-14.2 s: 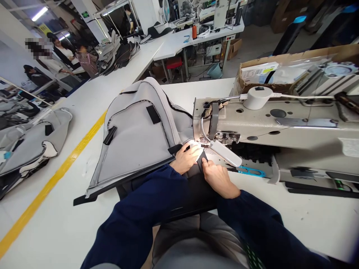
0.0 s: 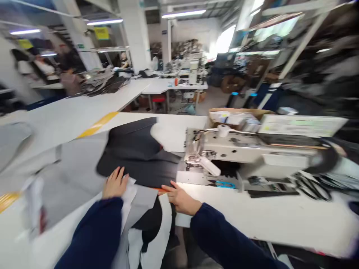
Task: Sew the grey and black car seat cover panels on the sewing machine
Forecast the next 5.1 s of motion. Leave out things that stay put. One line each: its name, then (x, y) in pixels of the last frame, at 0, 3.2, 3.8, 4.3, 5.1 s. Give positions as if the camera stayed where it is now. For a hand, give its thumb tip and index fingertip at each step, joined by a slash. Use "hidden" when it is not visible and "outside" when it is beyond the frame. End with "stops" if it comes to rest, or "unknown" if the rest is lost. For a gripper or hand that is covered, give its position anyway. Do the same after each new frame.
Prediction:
grey and black car seat cover: (109, 183) (100, 192) (105, 172) (102, 182) (110, 206)
right hand: (170, 205)/(157, 203) (171, 206)/(159, 191) unknown

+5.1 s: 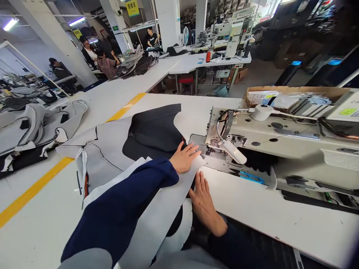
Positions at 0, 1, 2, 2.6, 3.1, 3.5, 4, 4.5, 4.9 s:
grey and black car seat cover: (137, 170) (139, 163) (148, 166) (145, 163) (146, 160) (146, 158) (142, 164) (147, 161) (142, 161)
black elastic strap: hidden hidden hidden hidden hidden hidden hidden (243, 164) (214, 185)
left hand: (191, 160)/(200, 152) (193, 148)/(193, 149) (200, 147)/(203, 146) (206, 157)/(206, 155) (204, 170)/(205, 166) (210, 166)/(210, 161) (210, 182)/(217, 174) (209, 183)/(216, 175) (219, 171)/(220, 168)
right hand: (193, 192)/(184, 182) (191, 190)/(188, 184) (203, 186)/(200, 189) (203, 184)/(198, 184) (200, 193)/(195, 185) (213, 191)/(202, 181) (246, 164)/(243, 157) (246, 161)/(248, 165) (218, 191)/(214, 195)

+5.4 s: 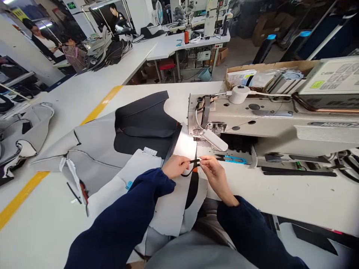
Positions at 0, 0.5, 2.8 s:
grey and black car seat cover: (128, 163) (131, 162) (136, 156)
left hand: (188, 163)/(188, 170) (193, 158)/(195, 160) (194, 161)/(188, 157)

